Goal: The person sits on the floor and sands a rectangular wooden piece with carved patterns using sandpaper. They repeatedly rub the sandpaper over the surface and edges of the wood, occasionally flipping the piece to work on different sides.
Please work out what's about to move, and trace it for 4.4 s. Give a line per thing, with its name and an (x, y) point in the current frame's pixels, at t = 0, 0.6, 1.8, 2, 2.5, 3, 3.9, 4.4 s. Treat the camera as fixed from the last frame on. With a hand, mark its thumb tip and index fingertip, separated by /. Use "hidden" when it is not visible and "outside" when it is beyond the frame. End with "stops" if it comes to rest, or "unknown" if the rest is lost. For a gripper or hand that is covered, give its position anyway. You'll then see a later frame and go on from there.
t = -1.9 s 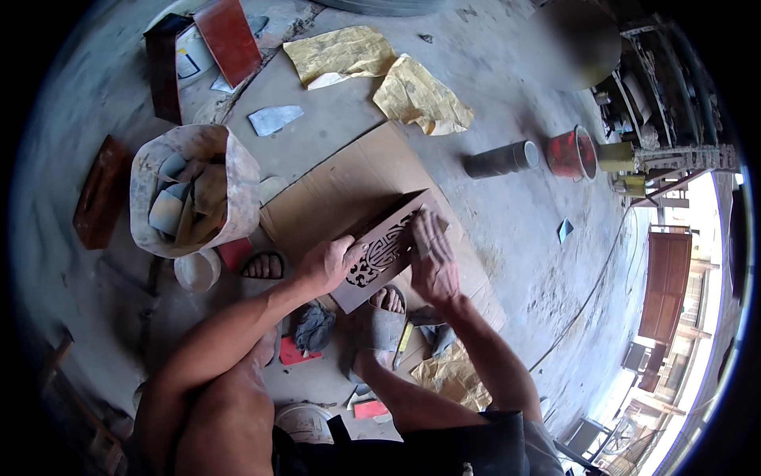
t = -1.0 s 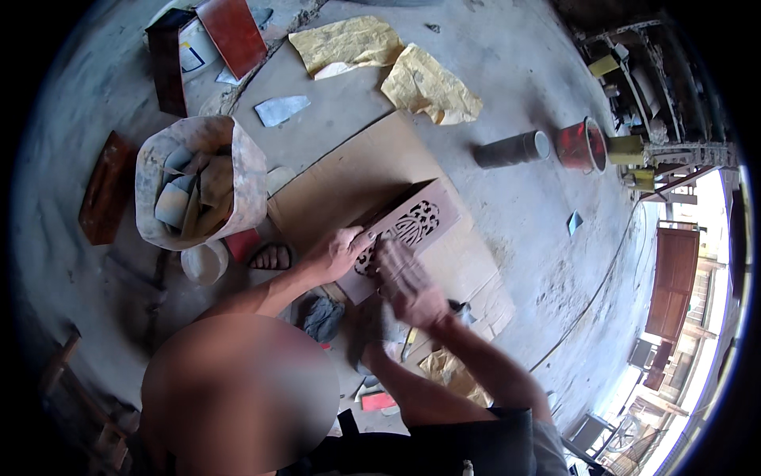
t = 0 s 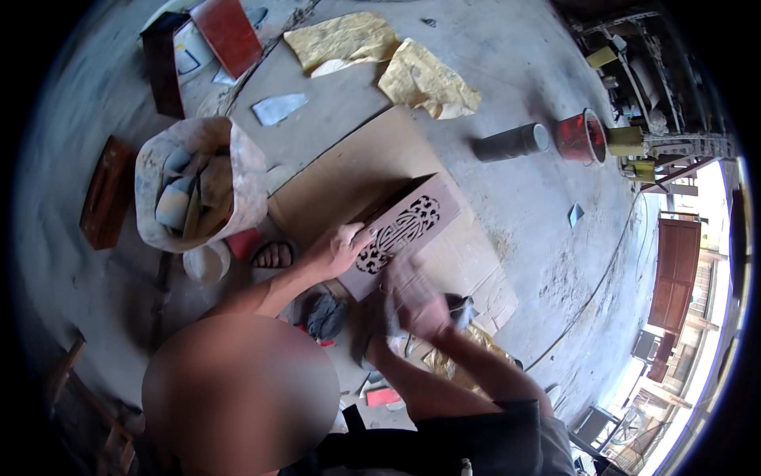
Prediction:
left hand: (376, 229)/(365, 241) (370, 228)/(359, 240) (368, 230)/(353, 238) (367, 229)/(351, 238) (360, 217)/(363, 237) (381, 228)/(384, 238) (385, 225)/(382, 224) (382, 226)/(378, 224)
right hand: (410, 285)/(404, 255) (432, 238)/(444, 209) (418, 239)/(432, 205) (421, 219)/(429, 186) (414, 234)/(416, 197) (372, 313)/(360, 283) (355, 300)/(341, 270) (366, 317)/(349, 289)

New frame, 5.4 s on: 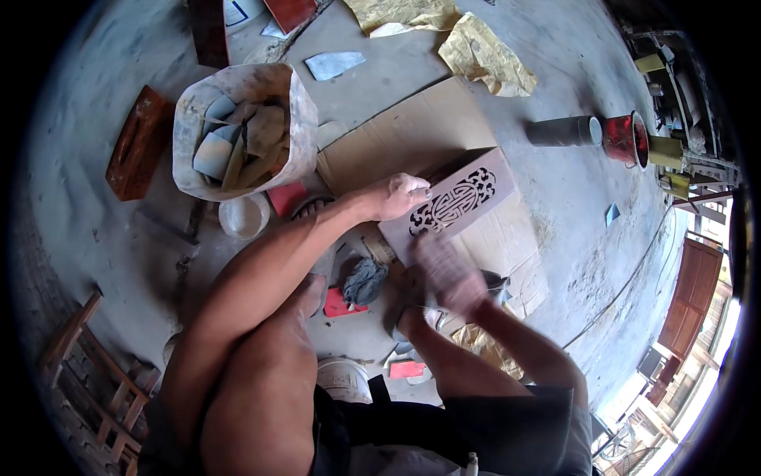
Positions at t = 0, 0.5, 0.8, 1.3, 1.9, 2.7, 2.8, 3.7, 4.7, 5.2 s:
worn gray sandpaper piece: hidden hidden (443, 250) (430, 286) (394, 286) stops
left hand: (432, 196)/(427, 193) (430, 194)/(424, 196) (429, 195)/(423, 192) (435, 198)/(428, 197) (359, 264)/(358, 260) (349, 267)/(350, 264) (348, 266)/(349, 264) (356, 265)/(355, 263) (421, 240)/(410, 232) (416, 234)/(407, 228)
right hand: (434, 280)/(422, 253) (474, 234)/(480, 203) (449, 255)/(448, 225) (441, 297)/(436, 290) (455, 273)/(453, 268) (419, 308)/(420, 311) (418, 305)/(420, 308) (448, 330)/(450, 330) (460, 239)/(452, 235) (463, 222)/(447, 237)

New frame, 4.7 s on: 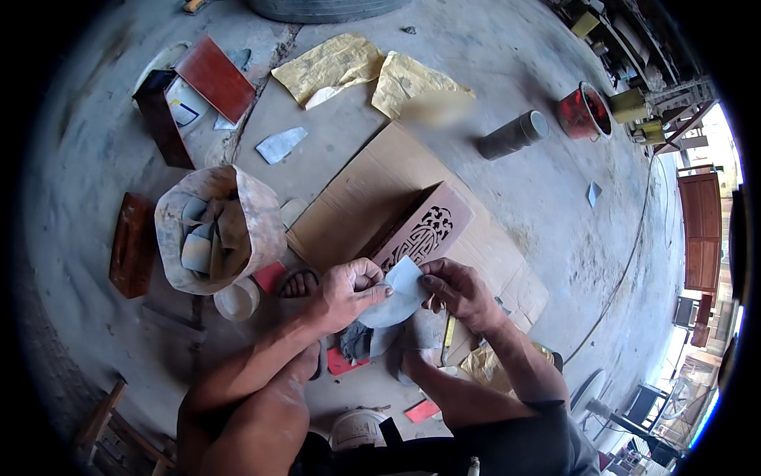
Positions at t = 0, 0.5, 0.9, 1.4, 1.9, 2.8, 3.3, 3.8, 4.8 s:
carved wooden box: (415, 234) (415, 234) (415, 234) (415, 234) (415, 234) (415, 234) (414, 249) (407, 247) (407, 252)
pale blue sandpaper piece: (395, 295) (392, 287) (394, 290) (400, 297) (400, 302) (420, 279) (447, 223) (438, 217) (435, 220)
left hand: (388, 291)/(378, 286) (383, 287)/(376, 283) (385, 293)/(373, 291) (393, 302)/(379, 297) (388, 300)/(385, 298) (392, 274)/(388, 285) (392, 269)/(377, 252) stops
right hand: (425, 280)/(418, 278) (424, 264)/(415, 281) (407, 283)/(405, 306) (416, 284)/(403, 293) (410, 302)/(402, 312) (447, 266)/(411, 269) (450, 229)/(444, 192) (435, 224)/(441, 187) (429, 231)/(435, 191)

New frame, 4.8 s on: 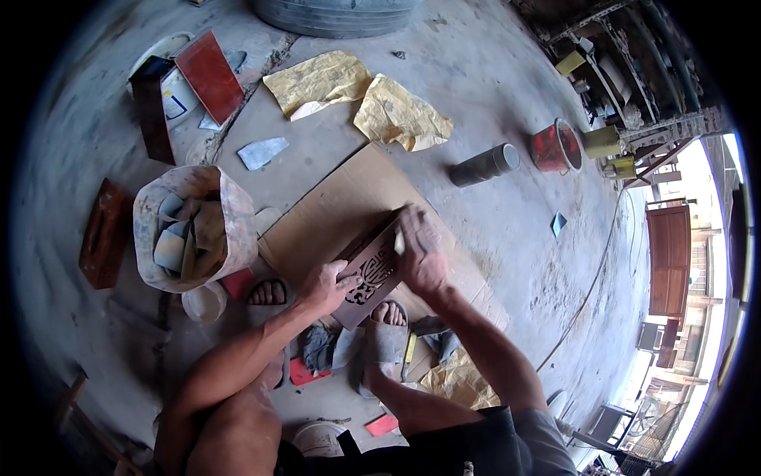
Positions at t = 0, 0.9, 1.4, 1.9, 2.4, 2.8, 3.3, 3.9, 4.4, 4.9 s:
pale blue sandpaper piece: (403, 240) (415, 239) (425, 251) (396, 294) (424, 260) (402, 293) (373, 335) (380, 304) (423, 246) (423, 242)
right hand: (397, 250)/(406, 212) (410, 249)/(417, 213) (426, 259)/(427, 219) (396, 302)/(395, 264) (422, 269)/(423, 231) (406, 300)/(403, 262) (381, 332)/(360, 311) (388, 306)/(374, 274) (411, 256)/(409, 221) (416, 245)/(420, 210)

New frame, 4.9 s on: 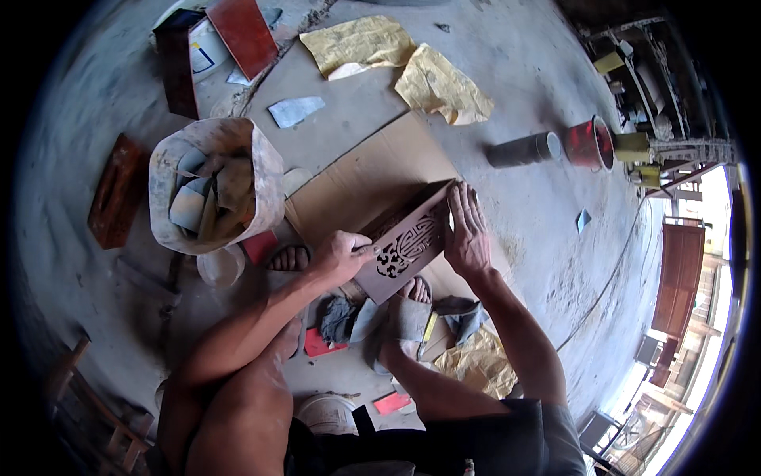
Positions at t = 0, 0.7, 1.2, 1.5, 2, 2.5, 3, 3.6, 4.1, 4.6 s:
pale blue sandpaper piece: (454, 220) (431, 236) (401, 274) (400, 278) (443, 212) (378, 289) (410, 253) (366, 302) (422, 260) (380, 328)
left hand: (376, 251)/(370, 250) (374, 251)/(364, 256) (369, 251)/(362, 251) (369, 253)/(363, 256) (375, 250)/(369, 252) (353, 234)/(353, 257) (353, 225)/(352, 253) (344, 221)/(351, 250) (360, 229)/(362, 246) (389, 248)/(378, 255)
right hand: (447, 223)/(455, 187) (424, 250)/(433, 207) (407, 278)/(398, 238) (402, 282)/(392, 245) (440, 222)/(445, 185) (386, 290)/(370, 256) (405, 267)/(401, 225) (379, 303)/(358, 271) (411, 284)/(409, 240) (386, 326)/(367, 301)

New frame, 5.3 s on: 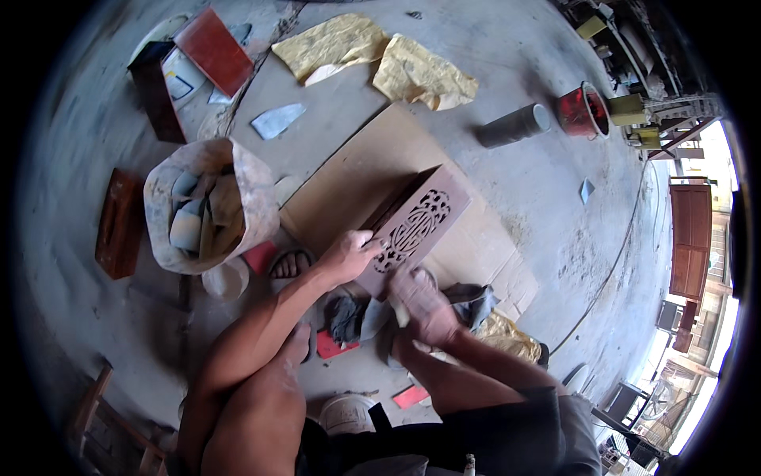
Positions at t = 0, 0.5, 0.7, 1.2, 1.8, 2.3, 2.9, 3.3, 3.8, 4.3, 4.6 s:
pale blue sandpaper piece: (402, 311) (462, 217) (403, 313) (394, 325) (409, 273) (403, 288) (410, 248) (410, 247) (402, 254) (385, 284) (365, 305)
left hand: (386, 241)/(377, 251) (386, 241)/(376, 250) (387, 242)/(380, 250) (388, 239)/(375, 251) (389, 239)/(370, 255) (387, 239)/(380, 252) (386, 239)/(377, 249) (384, 242)/(375, 251) (374, 233)/(383, 246) (359, 215)/(377, 240) (347, 209)/(385, 249)
right hand: (413, 299)/(400, 267) (456, 231)/(461, 198) (412, 308)/(397, 275) (394, 321)/(378, 293) (407, 281)/(402, 240) (413, 283)/(396, 253) (424, 247)/(421, 209) (416, 242)/(418, 203) (414, 258)/(406, 218) (403, 285)/(383, 248) (380, 300)/(357, 269)

